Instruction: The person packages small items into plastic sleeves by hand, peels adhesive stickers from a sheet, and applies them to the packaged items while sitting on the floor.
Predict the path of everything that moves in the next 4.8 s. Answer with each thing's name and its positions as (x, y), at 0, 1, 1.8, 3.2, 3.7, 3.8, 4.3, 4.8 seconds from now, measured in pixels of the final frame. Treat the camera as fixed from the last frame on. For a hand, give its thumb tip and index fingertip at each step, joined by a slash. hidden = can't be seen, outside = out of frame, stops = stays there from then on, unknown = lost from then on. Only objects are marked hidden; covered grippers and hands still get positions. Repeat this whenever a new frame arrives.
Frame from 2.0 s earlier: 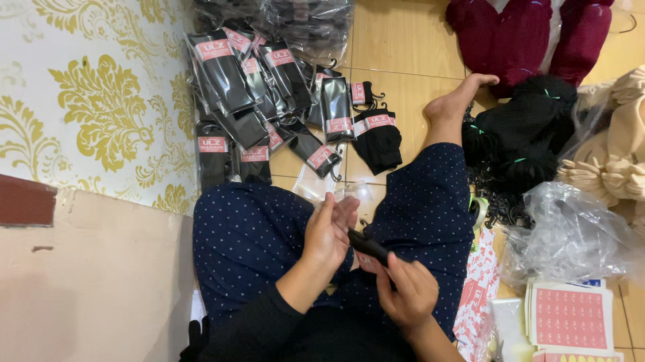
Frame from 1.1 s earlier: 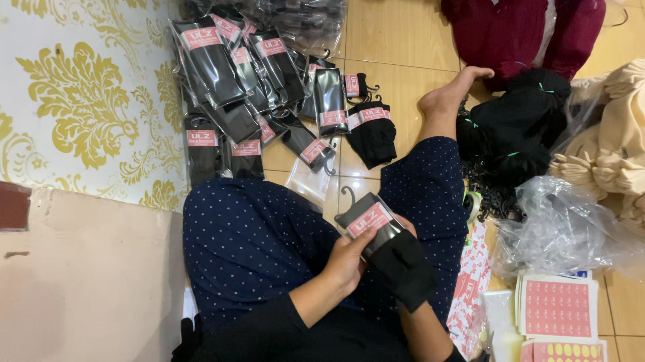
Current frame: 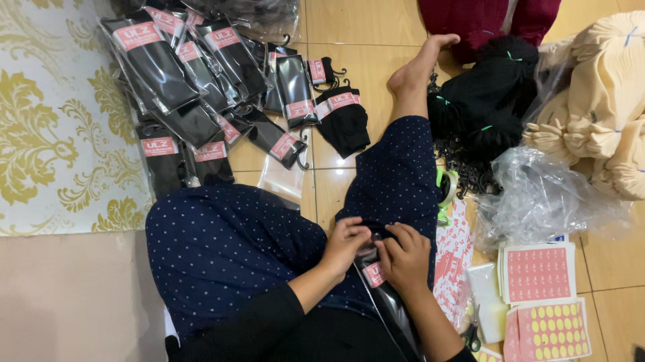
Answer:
black sock pair with pink label: (385, 295) (382, 291) (426, 274) (404, 250) (372, 215) (284, 135) (273, 94) (273, 94)
clear plastic sleeve: (385, 297) (382, 293) (430, 276) (399, 248) (370, 215) (284, 135) (273, 94) (273, 94)
black sock pair with pink label: (347, 121) (347, 121) (347, 121) (347, 121) (347, 121) (347, 121) (350, 122) (360, 106)
left hand: (370, 232)/(362, 219) (363, 240)/(361, 236) (408, 316)/(416, 246) (371, 248)/(378, 222) (353, 232)/(363, 197) (281, 180)/(280, 151) (274, 176)/(263, 173) (275, 165)/(268, 168)
right hand: (377, 241)/(384, 247) (370, 242)/(376, 248) (494, 295)/(482, 296) (435, 223)/(434, 226) (404, 236)/(412, 197) (404, 218)/(408, 189) (350, 101)/(361, 94) (364, 101)/(367, 95)

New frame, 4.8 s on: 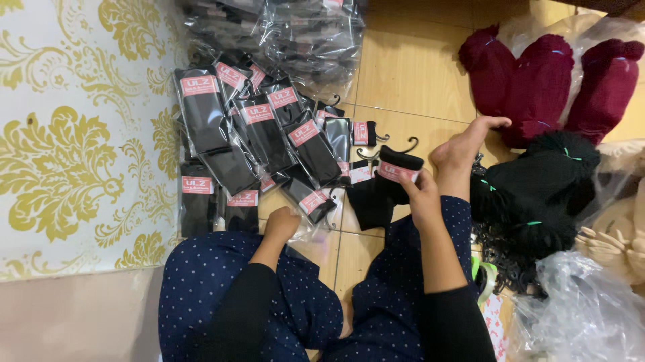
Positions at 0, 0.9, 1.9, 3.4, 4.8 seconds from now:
black sock pair with pink label: (396, 179) outside outside outside outside
clear plastic sleeve: (305, 233) (310, 278) (288, 324) (343, 339) outside
left hand: (299, 216)/(292, 216) (329, 279)/(317, 258) (307, 272)/(310, 276) (341, 309)/(375, 304) (360, 324)/(361, 321)
right hand: (401, 174)/(405, 169) outside (357, 352)/(395, 303) (370, 340)/(397, 283) (365, 333)/(365, 328)

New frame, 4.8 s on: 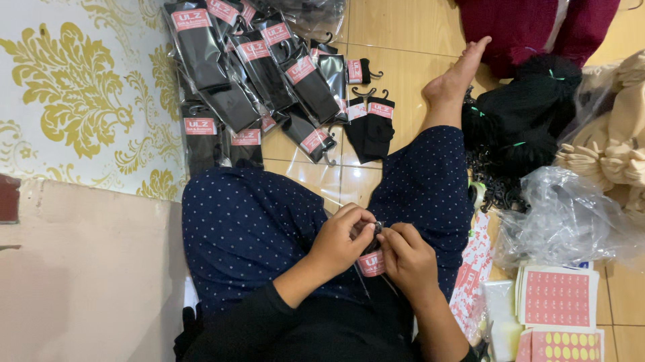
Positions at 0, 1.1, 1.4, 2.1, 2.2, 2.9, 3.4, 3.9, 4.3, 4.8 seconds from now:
black sock pair with pink label: (376, 274) (392, 294) (390, 298) (432, 276) (421, 267) (426, 279) (419, 272) (301, 133) (204, 35) (204, 35)
clear plastic sleeve: (374, 271) (390, 292) (388, 295) (437, 280) (419, 249) (426, 273) (415, 269) (301, 133) (204, 38) (204, 38)
black sock pair with pink label: (378, 129) (378, 129) (378, 129) (378, 129) (378, 129) (378, 129) (378, 129) (378, 129) (378, 133) (389, 120)
clear plastic sleeve: hidden hidden hidden hidden hidden hidden hidden hidden (317, 192) (319, 175)
left hand: (374, 226)/(374, 224) (387, 243)/(376, 231) (385, 250)/(385, 231) (425, 325)/(436, 253) (420, 251)/(417, 235) (417, 250)/(398, 250) (396, 253)/(410, 236) (319, 157)/(317, 137) (339, 208)/(318, 205) (322, 181)/(313, 169)
right hand: (379, 234)/(378, 230) (392, 250)/(390, 246) (394, 249)/(392, 248) (502, 290)/(486, 298) (484, 263)/(479, 269) (450, 229)/(455, 243) (452, 242)/(450, 245) (407, 210)/(417, 184) (384, 119)/(396, 117) (392, 114)/(391, 111)

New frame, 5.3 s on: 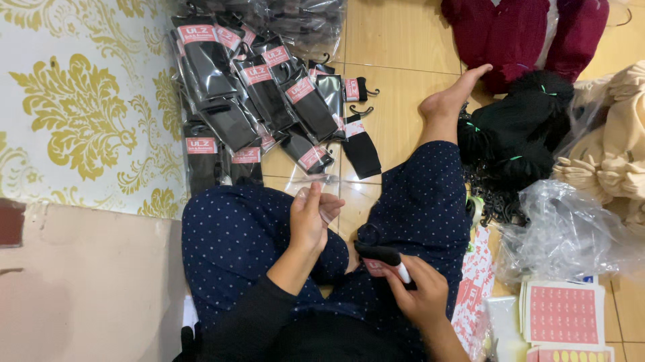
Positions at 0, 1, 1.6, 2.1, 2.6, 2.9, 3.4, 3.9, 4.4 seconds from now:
black sock pair with pink label: (383, 265) (383, 253) (381, 273) (399, 318) (400, 314) (397, 317) (391, 314) (388, 258) (405, 276)
clear plastic sleeve: (314, 196) (352, 219) (379, 270) (398, 319) (400, 315) (397, 319) (390, 316) (394, 262) (407, 263)
left hand: (316, 184)/(322, 195) (377, 233)/(376, 233) (361, 230)/(376, 228) (394, 263)/(396, 262) (346, 230)/(350, 235) (384, 262)/(385, 262) (369, 250)/(372, 249) (321, 198)/(322, 200) (399, 231)/(405, 224)
right hand: (386, 267)/(392, 258) (374, 243)/(379, 216) (404, 302)/(403, 262) (395, 267)/(401, 274) (396, 263)/(402, 269) (392, 265)/(396, 268) (382, 256)/(387, 261) (443, 276)/(440, 288) (426, 232)/(421, 231)

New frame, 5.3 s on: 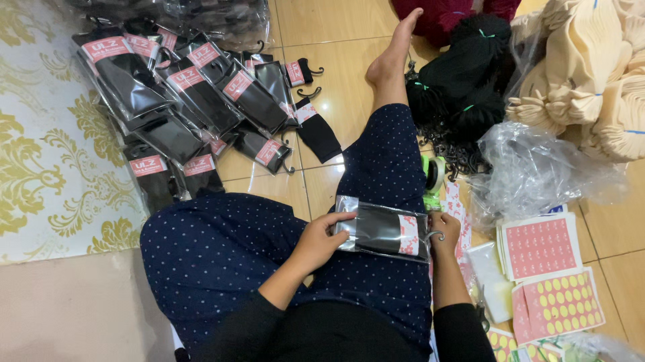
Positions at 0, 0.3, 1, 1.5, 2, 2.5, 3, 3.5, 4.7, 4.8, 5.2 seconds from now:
black sock pair with pink label: (388, 231) (387, 230) (183, 96) stops
clear plastic sleeve: (381, 229) (382, 228) (183, 99) stops
black sock pair with pink label: (316, 132) (316, 132) (319, 135) (299, 133) (322, 232) (319, 237) (410, 238) (400, 236) (343, 248) (347, 246) (352, 251)
clear plastic sleeve: hidden hidden hidden hidden hidden hidden (252, 173) (254, 172) (276, 201) (278, 200) (306, 211)
left hand: (347, 238)/(355, 217) (363, 241)/(366, 211) (265, 169)/(258, 157) (305, 150)/(283, 131) (330, 226)/(326, 221) (319, 216)/(317, 211) (273, 177)/(246, 172) (250, 164)/(257, 171) (276, 194)/(284, 198) (274, 197)/(279, 203) (299, 204)/(296, 211)
right hand: (434, 213)/(430, 219) (425, 218)/(423, 196) (308, 116)/(324, 116) (301, 139)/(311, 136) (318, 195)/(308, 181) (348, 205)/(345, 173) (415, 222)/(428, 223) (391, 213)/(414, 195) (339, 235)/(356, 203) (347, 235)/(367, 208) (347, 236)/(361, 201)

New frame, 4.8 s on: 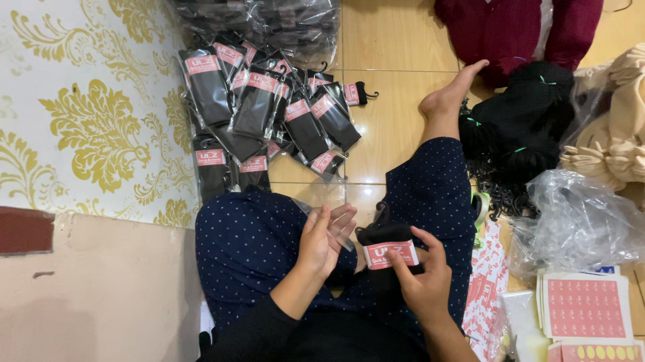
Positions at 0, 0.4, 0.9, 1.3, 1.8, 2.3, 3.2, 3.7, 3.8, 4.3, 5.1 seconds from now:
black sock pair with pink label: (391, 263) (394, 270) (394, 274) (395, 276) (395, 268) (376, 254) (415, 310) (446, 281) (441, 274) (435, 279) (436, 280)
clear plastic sleeve: (328, 209) (352, 224) (354, 216) (363, 231) (361, 224) (377, 239) (415, 312) (448, 281) (433, 251) (435, 272) (432, 275)
left hand: (325, 206)/(328, 212) (347, 217)/(342, 222) (336, 220)/(338, 225) (365, 233)/(363, 239) (370, 230)/(371, 231) (358, 227)/(389, 242) (408, 253)/(407, 257) (438, 326)/(453, 261) (434, 266)/(426, 249) (408, 237)/(424, 244) (409, 270)/(421, 247)
right hand: (391, 254)/(414, 231) (390, 255)/(407, 223) (392, 264)/(412, 234) (392, 263)/(410, 225) (393, 252)/(397, 232) (388, 252)/(406, 211) (410, 258)/(414, 260) (506, 297)/(495, 306) (496, 279)/(488, 276) (452, 233)/(458, 244) (468, 243)/(466, 243)

